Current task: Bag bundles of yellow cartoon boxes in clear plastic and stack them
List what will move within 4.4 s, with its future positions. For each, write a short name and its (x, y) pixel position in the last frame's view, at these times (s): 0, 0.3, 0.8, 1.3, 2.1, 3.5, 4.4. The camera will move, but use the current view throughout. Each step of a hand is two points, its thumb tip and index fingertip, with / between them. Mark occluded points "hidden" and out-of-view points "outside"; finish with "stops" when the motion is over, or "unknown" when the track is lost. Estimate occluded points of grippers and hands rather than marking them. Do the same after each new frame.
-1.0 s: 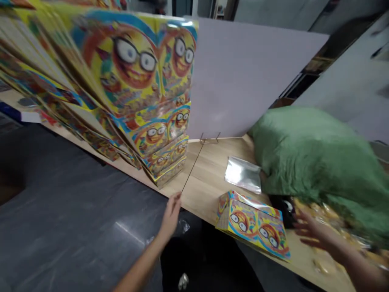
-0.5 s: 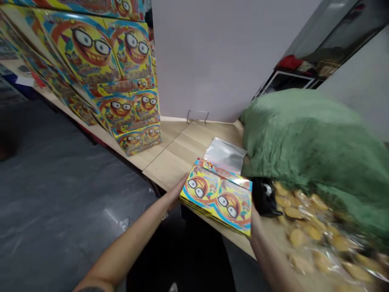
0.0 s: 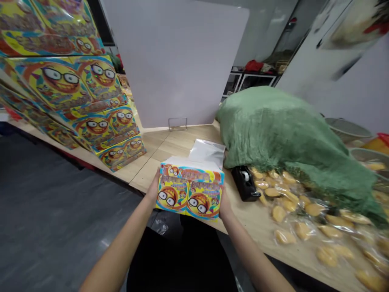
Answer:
bundle of yellow cartoon boxes: (190, 191) (181, 194) (188, 197) (190, 193) stops
clear plastic bag: hidden hidden hidden (209, 149) (219, 112) (119, 266) (122, 167)
left hand: (163, 168)/(179, 171) (165, 164)/(175, 176) (169, 168)/(171, 171) (204, 155)/(207, 153) (191, 109)/(193, 106) (114, 186)/(100, 199) (127, 129)/(125, 132)

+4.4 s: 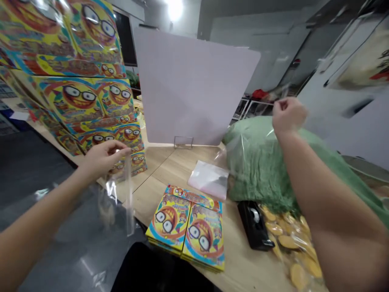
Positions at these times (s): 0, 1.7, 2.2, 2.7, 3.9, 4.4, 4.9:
clear plastic bag: (117, 193) hidden (180, 176) hidden hidden (176, 181) (168, 182)
clear plastic bag: (252, 146) (208, 175) (209, 176) (210, 179) (209, 176) (202, 178) (199, 175)
right hand: (277, 105)/(276, 107) (217, 165)/(217, 165) (214, 157)/(220, 156) (220, 155)/(217, 161) (213, 155)/(216, 154) (210, 168)/(207, 165) (214, 162)/(218, 167)

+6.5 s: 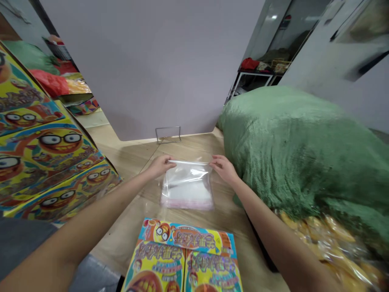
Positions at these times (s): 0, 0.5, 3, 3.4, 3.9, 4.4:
stack of clear plastic bags: (187, 187) (190, 180) (197, 153) stops
clear plastic bag: (187, 183) (193, 178) hidden hidden hidden hidden
right hand: (210, 165)/(210, 162) (204, 170)/(207, 170) (205, 160)/(206, 153) unknown

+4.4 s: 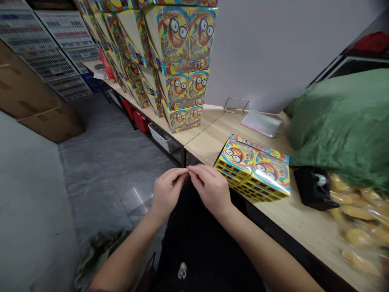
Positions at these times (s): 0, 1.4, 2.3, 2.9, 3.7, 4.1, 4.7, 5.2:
clear plastic bag: (152, 207) (119, 198) (245, 184) (251, 168) (252, 166) (253, 163) (252, 166) (252, 166)
left hand: (187, 175)/(190, 171) (168, 191)/(169, 185) (240, 140)/(235, 139) (243, 130)/(234, 135) stops
right hand: (193, 173)/(187, 171) (163, 186)/(163, 179) (295, 163)/(286, 161) (296, 153)/(287, 153) (293, 148)/(291, 150) stops

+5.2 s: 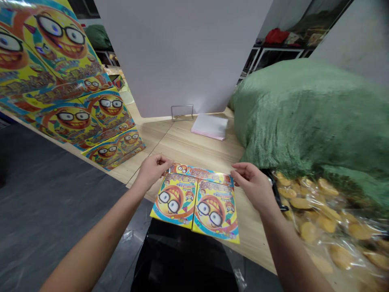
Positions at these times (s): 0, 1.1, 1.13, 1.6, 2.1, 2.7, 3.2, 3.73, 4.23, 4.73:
bundle of yellow cartoon boxes: (197, 202) (193, 202) (194, 201) (197, 199) (198, 194) (196, 183) (204, 206) stops
clear plastic bag: (196, 211) (194, 207) (194, 207) (196, 206) (198, 212) (195, 196) (205, 213) (208, 212) (200, 208) (193, 208)
left hand: (175, 162)/(169, 166) (184, 164)/(174, 153) (183, 163)/(173, 153) (154, 231)/(164, 196) unknown
right hand: (231, 171)/(232, 168) (207, 194)/(207, 170) (214, 195)/(213, 171) (236, 261)/(234, 210) (226, 194)/(223, 186) (216, 210)/(226, 191) (241, 194)/(236, 194) (210, 168)/(207, 171) (175, 162)/(171, 160) (172, 162)/(169, 161)

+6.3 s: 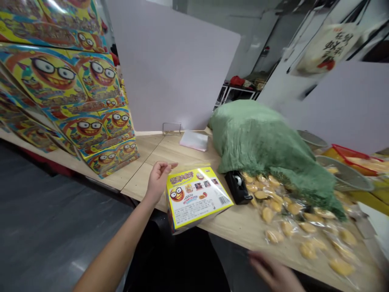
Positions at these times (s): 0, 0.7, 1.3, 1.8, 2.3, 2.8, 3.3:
bundle of yellow cartoon boxes: (197, 198) (197, 199) (197, 200) (198, 201) (194, 197) (192, 175) (196, 183)
clear plastic bag: (197, 196) (198, 197) (197, 200) (199, 201) (195, 197) (193, 175) (196, 182)
left hand: (170, 166)/(168, 169) (168, 176)/(167, 175) (168, 193)/(171, 192) (169, 196)/(172, 195) (172, 202)/(177, 200) (199, 198)/(199, 197) (177, 163)/(178, 160)
right hand: (254, 259)/(252, 258) (212, 168)/(209, 167) (217, 176)/(210, 173) (220, 178)/(211, 173) (217, 190)/(223, 180) (196, 185)/(199, 191) (205, 185)/(203, 190)

